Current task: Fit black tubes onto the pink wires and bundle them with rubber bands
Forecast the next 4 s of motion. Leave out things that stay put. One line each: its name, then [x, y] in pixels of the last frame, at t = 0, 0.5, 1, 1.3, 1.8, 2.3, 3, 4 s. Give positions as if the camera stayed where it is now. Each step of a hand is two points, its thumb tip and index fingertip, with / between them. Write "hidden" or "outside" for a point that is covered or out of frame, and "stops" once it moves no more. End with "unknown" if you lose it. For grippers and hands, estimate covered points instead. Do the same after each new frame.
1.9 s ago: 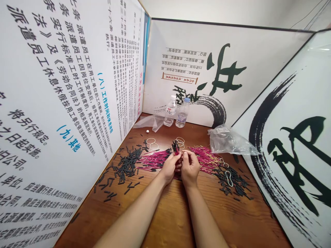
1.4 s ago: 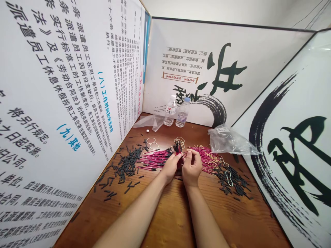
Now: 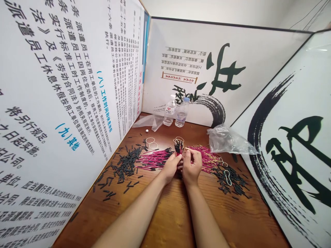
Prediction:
right hand: [189, 152]/[185, 149] [192, 152]/[188, 150] [193, 153]/[188, 154] [191, 153]/[187, 151] [185, 154]/[182, 151] [180, 155]/[177, 154] [180, 153]/[179, 153] [189, 153]/[187, 152]

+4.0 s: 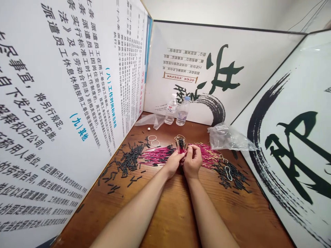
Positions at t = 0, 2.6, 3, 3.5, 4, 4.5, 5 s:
left hand: [187, 152]/[186, 152] [184, 147]/[185, 145] [183, 146]/[186, 145] [184, 147]/[187, 145] [183, 146]/[184, 146] stops
right hand: [190, 147]/[188, 148] [191, 144]/[189, 142] [189, 144]/[188, 142] [191, 144]/[190, 142] stops

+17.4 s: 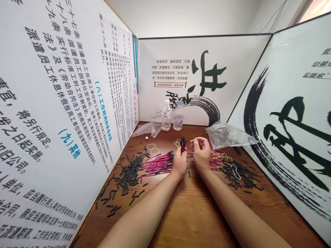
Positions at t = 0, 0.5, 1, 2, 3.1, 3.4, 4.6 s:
bundle of pink wires with black tubes: [182, 148] [182, 148] [182, 149] [181, 149] [174, 148] stops
small black tube: [192, 141] [188, 144] [185, 144] hidden hidden hidden hidden
right hand: [195, 139]/[195, 140] [190, 143]/[192, 141] [187, 145]/[188, 141] [185, 148]/[186, 150] [181, 161]/[182, 165] [180, 161]/[183, 165] [181, 155]/[183, 161]

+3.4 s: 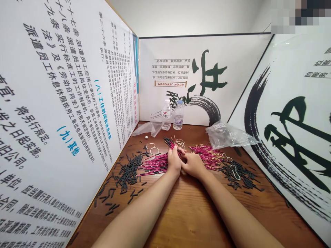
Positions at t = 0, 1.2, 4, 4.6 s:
bundle of pink wires with black tubes: [173, 147] [175, 146] [182, 148] [183, 147]
left hand: [176, 145]/[179, 150] [180, 144]/[182, 148] [186, 151]/[184, 150] [187, 151]/[187, 151]
right hand: [180, 160]/[182, 164] [181, 154]/[183, 160] [197, 145]/[194, 143] [195, 145]/[192, 142]

